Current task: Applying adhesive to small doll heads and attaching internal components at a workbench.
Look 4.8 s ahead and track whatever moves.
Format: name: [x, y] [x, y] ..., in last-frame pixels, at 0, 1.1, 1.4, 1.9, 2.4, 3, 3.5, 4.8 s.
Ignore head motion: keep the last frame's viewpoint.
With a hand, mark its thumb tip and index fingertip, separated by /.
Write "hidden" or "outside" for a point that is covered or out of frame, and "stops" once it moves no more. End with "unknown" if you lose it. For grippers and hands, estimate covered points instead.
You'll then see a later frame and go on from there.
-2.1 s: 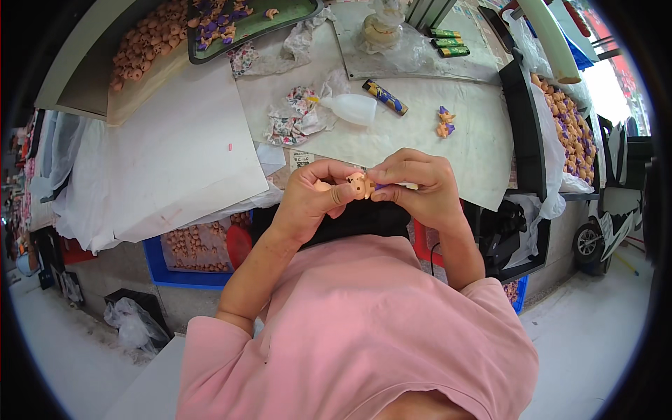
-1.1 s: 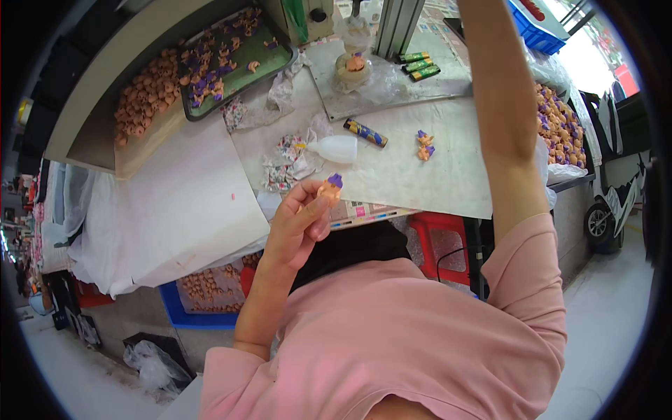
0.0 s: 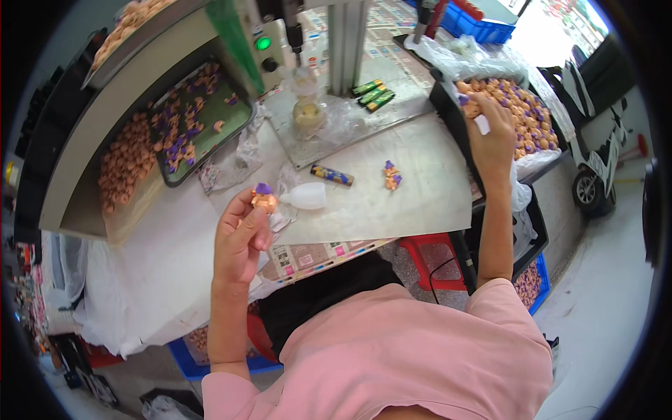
white glue bottle with yellow nozzle: [306, 196] [306, 196] [306, 196] [306, 196] [306, 196] [305, 191] [340, 196] [343, 219]
peach doll head: [264, 203] [317, 151] [301, 123] [307, 112] [304, 112] hidden hidden hidden
small purple and peach doll body: [262, 190] [309, 141] [293, 115] [304, 103] hidden hidden hidden hidden
assembled peach and purple doll: [469, 105] [530, 126] hidden hidden hidden hidden hidden hidden
peach doll head: hidden hidden hidden hidden hidden [246, 181] [253, 229] [274, 232]
left hand: [258, 209]/[261, 191] [316, 151]/[316, 146] [307, 122]/[303, 121] [310, 115]/[297, 104] [293, 123]/[280, 109] [244, 181]/[254, 166] [246, 237]/[251, 215] [273, 240]/[271, 223]
right hand: [472, 116]/[473, 95] [531, 140]/[524, 122] [512, 130]/[506, 113] [365, 75]/[356, 60] unknown

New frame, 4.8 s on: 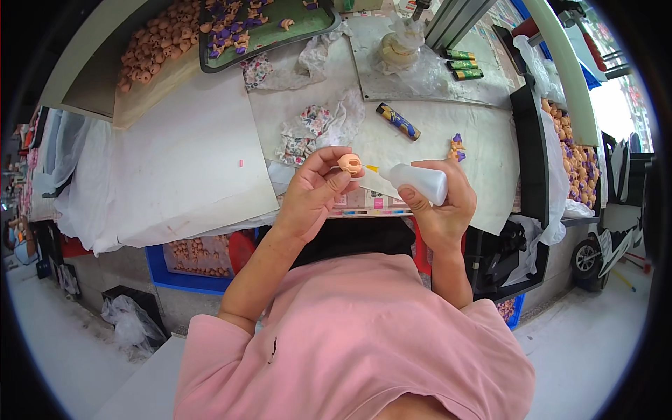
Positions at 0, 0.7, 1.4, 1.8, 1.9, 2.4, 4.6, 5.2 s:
white glue bottle with yellow nozzle: [418, 182] [417, 184] [368, 155] [375, 137] stops
peach doll head: hidden hidden hidden hidden hidden hidden [468, 80] [599, 222]
peach doll head: [350, 164] [353, 164] [365, 168] [370, 168] [375, 170] [384, 181] [381, 161] [467, 135]
small purple and peach doll body: [457, 142] [457, 142] [457, 142] [459, 144] [456, 144] [387, 176] [326, 141] [369, 83]
left hand: [347, 173]/[349, 151] [352, 176]/[351, 153] [362, 181]/[360, 155] [367, 180]/[367, 155] [370, 182]/[372, 156] [379, 187]/[387, 167] [375, 168]/[382, 146] [465, 140]/[470, 121]
right hand: [398, 188]/[418, 168] [399, 190]/[419, 170] [391, 160]/[405, 141] [481, 150]/[484, 138] [472, 150]/[472, 138] [407, 185]/[409, 170] [484, 83]/[473, 80] [605, 224]/[605, 223]

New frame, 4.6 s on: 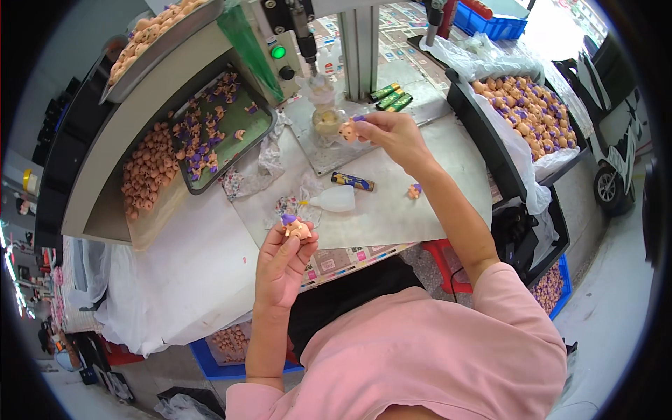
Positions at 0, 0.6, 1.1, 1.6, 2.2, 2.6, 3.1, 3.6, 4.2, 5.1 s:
long cream press lever: hidden hidden hidden hidden hidden [368, 59] [357, 39] stops
peach doll head: [349, 131] [562, 154] hidden hidden hidden hidden hidden hidden hidden hidden
peach doll head: [299, 231] [351, 182] [368, 130] [335, 120] [335, 122] hidden hidden hidden hidden hidden
small purple and peach doll body: [289, 222] [309, 168] [320, 136] [328, 114] [330, 114] hidden hidden hidden hidden hidden
handful of peach doll heads: hidden hidden hidden hidden hidden hidden hidden hidden [141, 188] [222, 251]
left hand: [295, 238]/[298, 221] [347, 188]/[350, 170] [361, 135]/[356, 128] [337, 126]/[324, 119] [334, 130]/[322, 120] [313, 137]/[304, 118] [159, 192]/[143, 184] [152, 176]/[131, 173] [147, 186]/[140, 179] [207, 231]/[208, 216]
right hand: [358, 127]/[356, 127] [568, 151]/[569, 149] [520, 169]/[522, 162] [446, 170]/[443, 163] outside [304, 66]/[286, 40] [339, 172]/[327, 151] [323, 205]/[314, 198] [327, 208]/[320, 204] [306, 216]/[302, 194]

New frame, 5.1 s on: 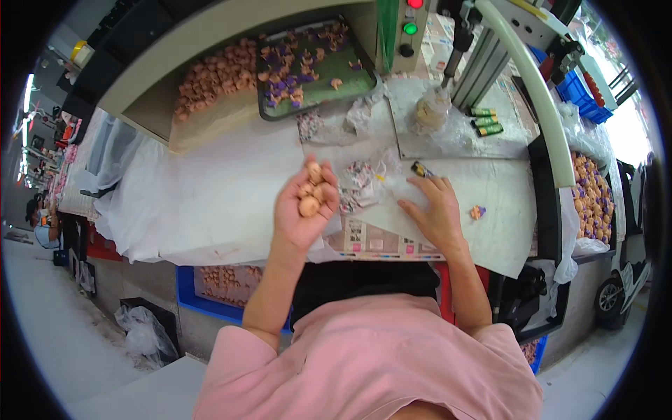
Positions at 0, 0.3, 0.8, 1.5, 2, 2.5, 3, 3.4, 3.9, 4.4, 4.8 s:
white glue bottle with yellow nozzle: [410, 193] [433, 205] [458, 218] [445, 232] [440, 235] [442, 233] [446, 238] [444, 239] [444, 219] [402, 188] [405, 195]
peach doll head: [313, 170] [358, 199] [390, 214] [392, 219] [389, 219] [390, 222] [391, 221] [391, 222] [385, 220] [328, 209] [316, 205]
handful of peach doll heads: [310, 198] [345, 226] [375, 246] [374, 249] [373, 250] [374, 250] [374, 250] [375, 250] [369, 249] [317, 244] [305, 241]
left hand: [304, 171]/[310, 156] [346, 196]/[356, 180] [381, 217]/[387, 199] [379, 218]/[391, 206] [372, 213]/[391, 211] [377, 218]/[392, 214] [380, 224]/[388, 208] [381, 225]/[389, 209] [376, 226]/[381, 207] [317, 217]/[330, 199] [300, 212]/[317, 196]
right hand: [409, 202]/[416, 180] [437, 217]/[449, 199] [461, 239]/[477, 218] [437, 246]/[452, 226] [429, 246]/[444, 228] [432, 241]/[447, 225] [438, 243]/[453, 230] [435, 245]/[450, 231] [437, 229]/[451, 215] [393, 176]/[395, 165] [332, 82]/[333, 74]

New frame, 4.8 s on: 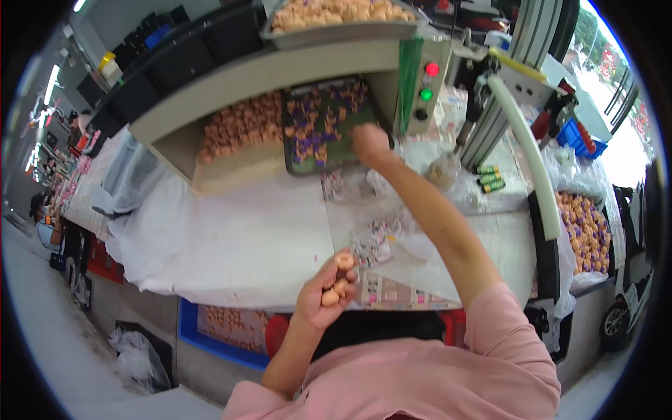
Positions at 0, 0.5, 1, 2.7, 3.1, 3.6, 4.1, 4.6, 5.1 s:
long cream press lever: [527, 145] [527, 145] [527, 145] hidden hidden hidden hidden hidden [572, 153]
peach doll head: hidden hidden hidden [453, 185] [463, 188] [565, 226] hidden hidden hidden
peach doll head: [344, 260] [361, 251] [392, 273] [361, 279] [391, 270] [419, 246] [452, 182] [452, 183] hidden
small purple and peach doll body: [355, 133] [378, 208] [400, 272] [353, 265] [379, 256] [392, 230] [439, 170] [444, 173] hidden
handful of peach doll heads: [334, 292] [348, 281] [372, 291] [349, 306] [377, 298] [399, 274] hidden hidden hidden
left hand: [331, 267]/[345, 252] [349, 255]/[361, 241] [386, 274]/[392, 266] [351, 277]/[360, 270] [382, 269]/[391, 263] [413, 247]/[420, 239] [453, 189]/[449, 177] [451, 189]/[449, 175] [443, 186]/[438, 175]
right hand: [352, 144]/[353, 137] [383, 218]/[378, 205] [412, 279]/[410, 267] [482, 174]/[483, 171] [468, 197]/[470, 185] [563, 232]/[567, 224] [559, 234]/[561, 228] [528, 146]/[532, 133] [585, 154]/[570, 118]

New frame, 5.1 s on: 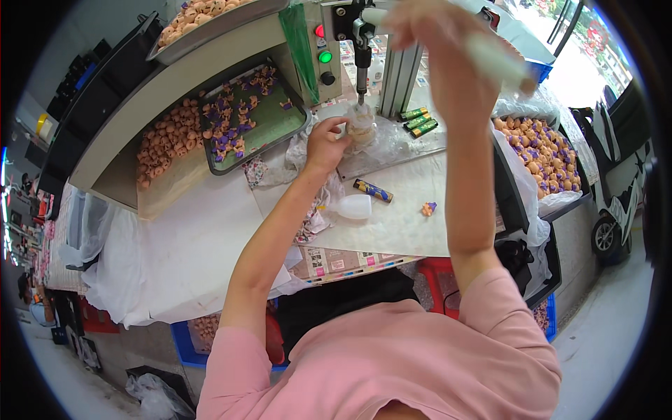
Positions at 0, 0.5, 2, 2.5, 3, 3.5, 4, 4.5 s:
white glue bottle with yellow nozzle: [352, 207] [352, 207] [355, 231] [361, 236] [358, 237] [357, 236] [334, 213] [290, 200]
long cream press lever: [457, 40] [431, 73] stops
handful of peach doll heads: hidden [283, 200] [295, 263] [297, 263] [293, 263] [289, 263] [285, 263] [248, 269]
peach doll head: hidden hidden [302, 235] [304, 235] [306, 233] [307, 234] [291, 235] [249, 239]
left hand: [351, 134]/[346, 124] [276, 175]/[283, 174] [296, 238]/[303, 226] [303, 242]/[303, 225] [307, 242]/[305, 225] [308, 243]/[305, 225] [281, 239]/[290, 225] [238, 245]/[252, 231]
right hand: [437, 14]/outside [369, 148]/[384, 110] [331, 245]/[341, 225] [338, 246]/[350, 228] [338, 246]/[352, 228] [341, 245]/[354, 227] [329, 218]/[339, 201] [231, 149]/[234, 144]

